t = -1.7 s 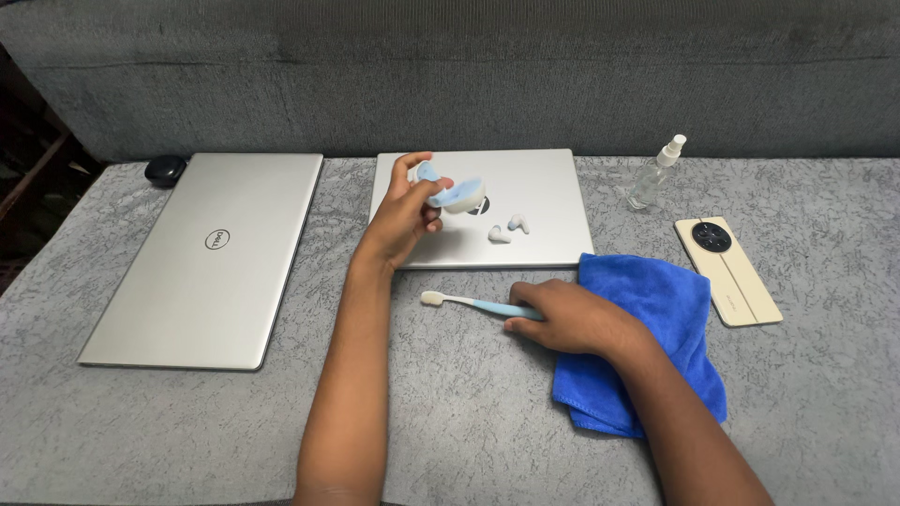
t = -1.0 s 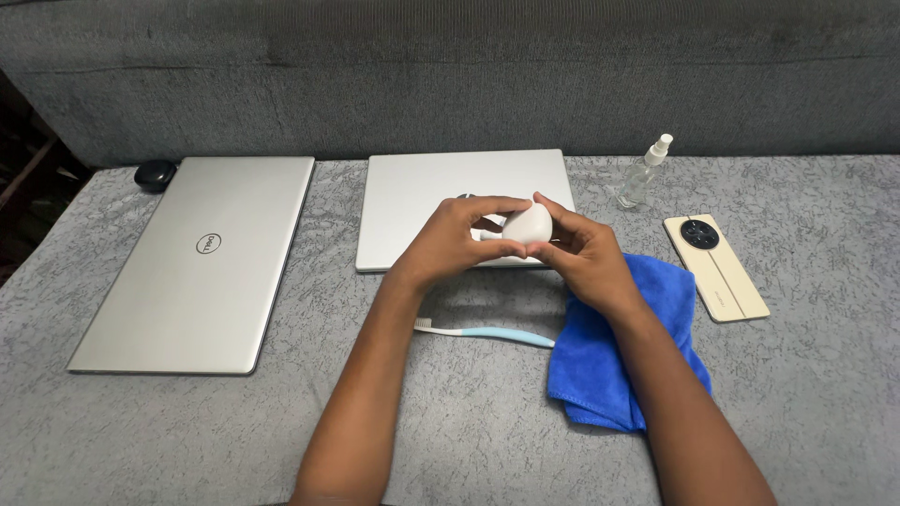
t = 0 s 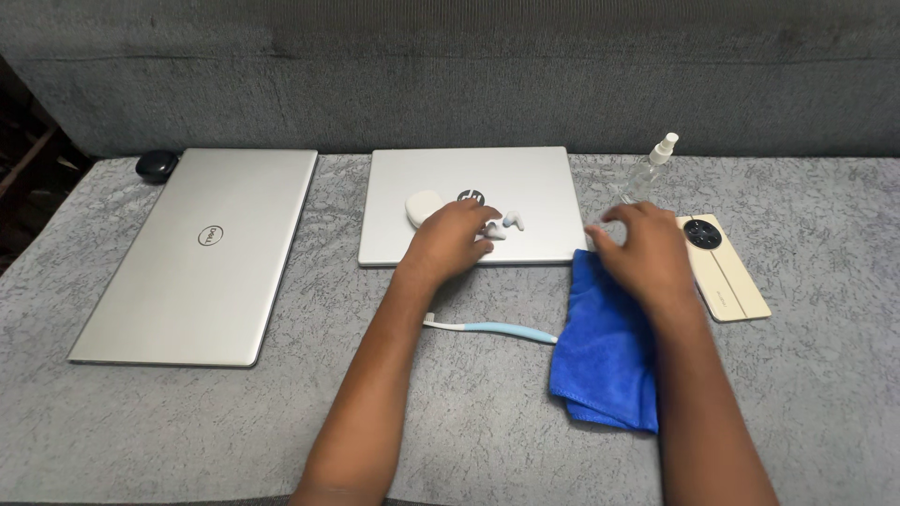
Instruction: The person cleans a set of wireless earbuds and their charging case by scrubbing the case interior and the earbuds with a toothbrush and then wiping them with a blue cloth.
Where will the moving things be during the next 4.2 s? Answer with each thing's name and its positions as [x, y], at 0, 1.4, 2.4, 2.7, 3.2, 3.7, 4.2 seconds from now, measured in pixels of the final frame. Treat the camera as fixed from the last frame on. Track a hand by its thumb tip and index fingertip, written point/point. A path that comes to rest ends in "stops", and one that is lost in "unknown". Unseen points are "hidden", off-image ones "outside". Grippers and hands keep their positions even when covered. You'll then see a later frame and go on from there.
blue cloth: [612, 344] [560, 313] [558, 314] [559, 313] [561, 313] [574, 311] [590, 301]
white wireless earbud: [492, 232] [530, 220] [526, 220] [526, 217] [529, 219] [493, 228] [487, 233]
left hand: [488, 245]/[495, 217] [528, 229]/[530, 217] [528, 231]/[527, 217] [527, 230]/[526, 215] [528, 231]/[526, 217] [485, 235]/[494, 219] [483, 235]/[492, 210]
right hand: [590, 231]/[608, 218] [562, 253]/[545, 222] [558, 253]/[541, 221] [558, 253]/[542, 221] [561, 249]/[544, 217] [581, 244]/[567, 208] [605, 225]/[587, 198]

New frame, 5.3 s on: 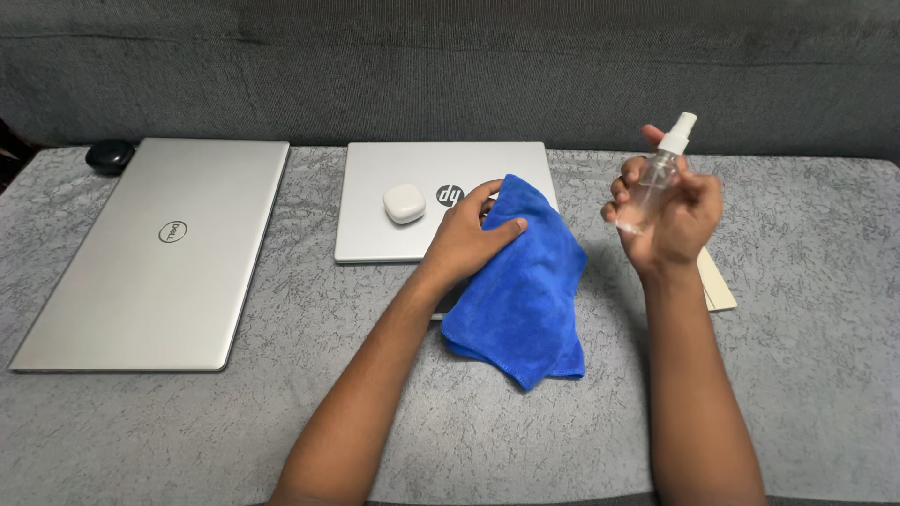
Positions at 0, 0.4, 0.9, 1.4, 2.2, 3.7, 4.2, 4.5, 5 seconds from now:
blue cloth: [520, 288] [517, 282] [507, 287] [506, 288] [507, 289] [614, 277] [546, 237] [556, 229] [554, 233]
clear spray bottle: [652, 179] [620, 212] [533, 214] [533, 213] [534, 212] hidden [607, 179] stops
white wireless earbud: [464, 228] [464, 228] [464, 228] [464, 228] [464, 228] [464, 228] [466, 226] [498, 205] [505, 204]
left hand: [526, 224]/[504, 183] [520, 217]/[497, 171] [520, 214]/[520, 184] [519, 212]/[518, 189] [519, 213]/[517, 190] [474, 197]/[474, 181] [459, 233]/[465, 220] [496, 218]/[497, 201] [504, 214]/[507, 198]
right hand: [688, 174]/[649, 137] [647, 178]/[638, 126] [528, 228]/[526, 183] [525, 228]/[525, 184] [525, 227]/[525, 184] [621, 252]/[644, 203] [548, 257]/[531, 206] [550, 236]/[543, 186] [554, 241]/[537, 190]

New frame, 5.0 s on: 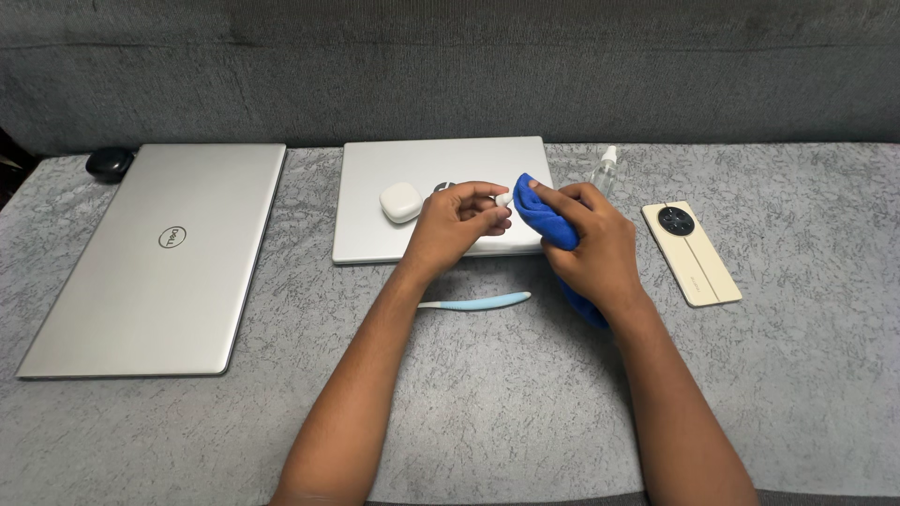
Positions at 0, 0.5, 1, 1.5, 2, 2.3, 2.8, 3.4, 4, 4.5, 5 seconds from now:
blue cloth: [551, 228] [550, 229] [537, 231] [537, 220] [530, 230] [534, 223] [534, 231] [543, 220] stops
right hand: [552, 236]/[533, 185] [549, 238]/[525, 187] [534, 243]/[515, 196] [537, 232]/[517, 180] [528, 240]/[508, 195] [536, 237]/[520, 186] [537, 248]/[514, 194] [546, 238]/[530, 180] [542, 243]/[526, 185] stops

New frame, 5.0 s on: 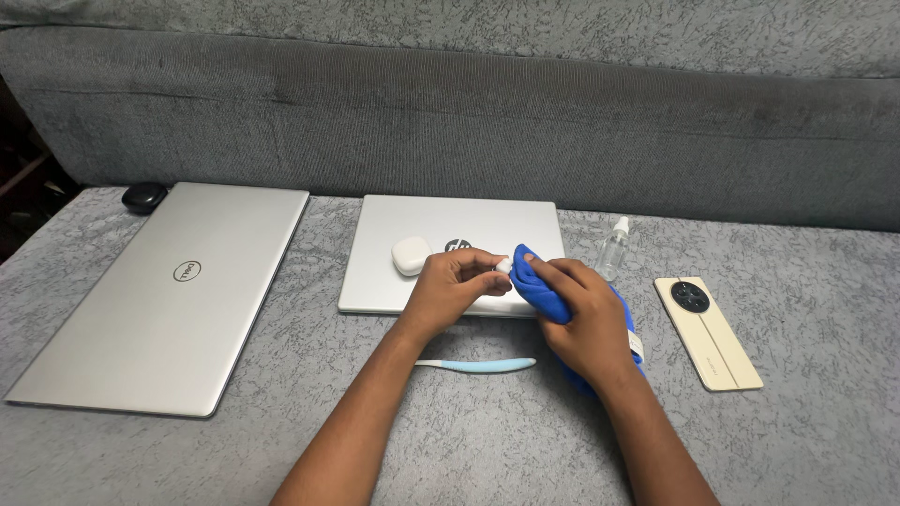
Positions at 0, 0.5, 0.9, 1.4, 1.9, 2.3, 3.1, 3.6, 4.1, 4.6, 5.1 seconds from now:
left hand: [502, 276]/[508, 265] [502, 276]/[504, 269] [501, 267]/[512, 254] [493, 255]/[501, 246] [493, 262]/[494, 255] [500, 270]/[500, 268] [500, 274]/[497, 276] [502, 275]/[499, 276] [494, 269]/[493, 268] stops
right hand: [545, 309]/[529, 257] [543, 307]/[524, 260] [544, 305]/[529, 255] [536, 314]/[515, 267] [552, 298]/[539, 246] [549, 302]/[526, 254] [545, 303]/[527, 256] [546, 305]/[528, 257] [536, 309]/[515, 266] stops

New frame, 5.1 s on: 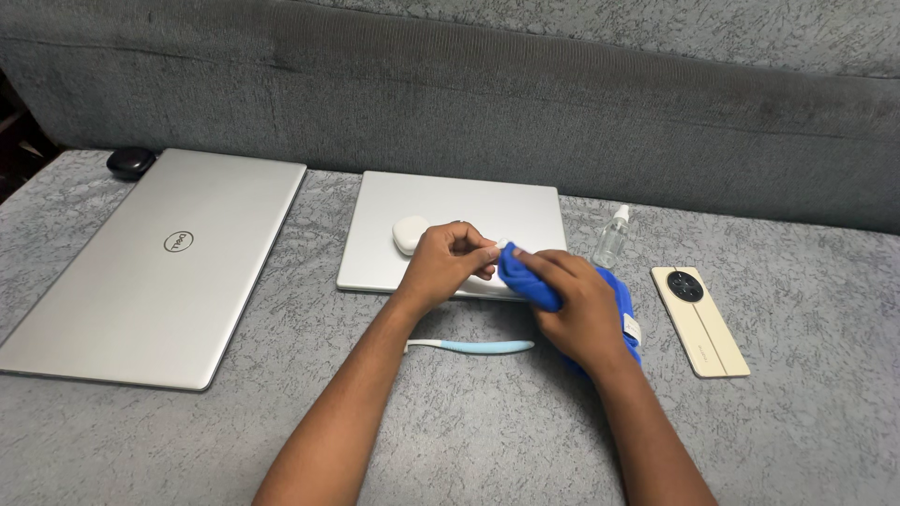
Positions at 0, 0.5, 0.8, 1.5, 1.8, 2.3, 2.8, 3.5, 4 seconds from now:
blue cloth: [534, 284] [537, 281] [540, 283] [554, 284] [560, 284] [572, 283] [569, 279] [546, 282] [551, 282]
white wireless earbud: [501, 246] [502, 248] [503, 247] [512, 257] [519, 259] [516, 244] [514, 237] [509, 248] [516, 251]
left hand: [495, 253]/[494, 254] [494, 251]/[494, 252] [493, 249]/[495, 249] [504, 247]/[511, 249] [508, 254]/[519, 248] [506, 252]/[508, 247] [507, 251]/[504, 249] [508, 253]/[504, 259] [509, 252]/[505, 257]
right hand: [536, 298]/[516, 253] [537, 297]/[524, 247] [538, 298]/[519, 251] [539, 292]/[532, 249] [540, 291]/[540, 246] [553, 285]/[563, 240] [566, 288]/[557, 235] [553, 294]/[524, 252] [552, 290]/[530, 246]

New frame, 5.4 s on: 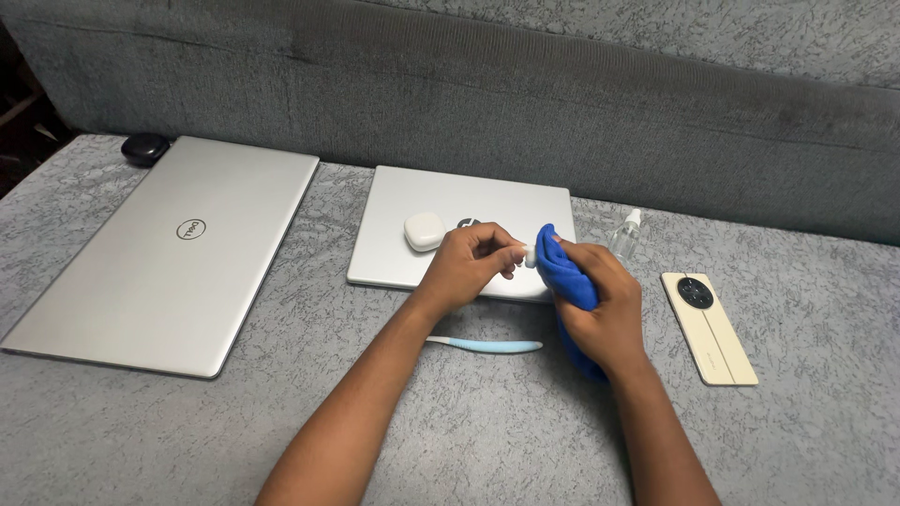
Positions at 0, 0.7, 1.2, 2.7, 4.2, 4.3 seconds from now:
blue cloth: [568, 281] [566, 303] [557, 325] [564, 285] stops
right hand: [559, 287]/[556, 241] [550, 292]/[559, 246] [543, 297]/[542, 255] [559, 298]/[535, 256] [561, 295]/[537, 246] [564, 297]/[541, 243]

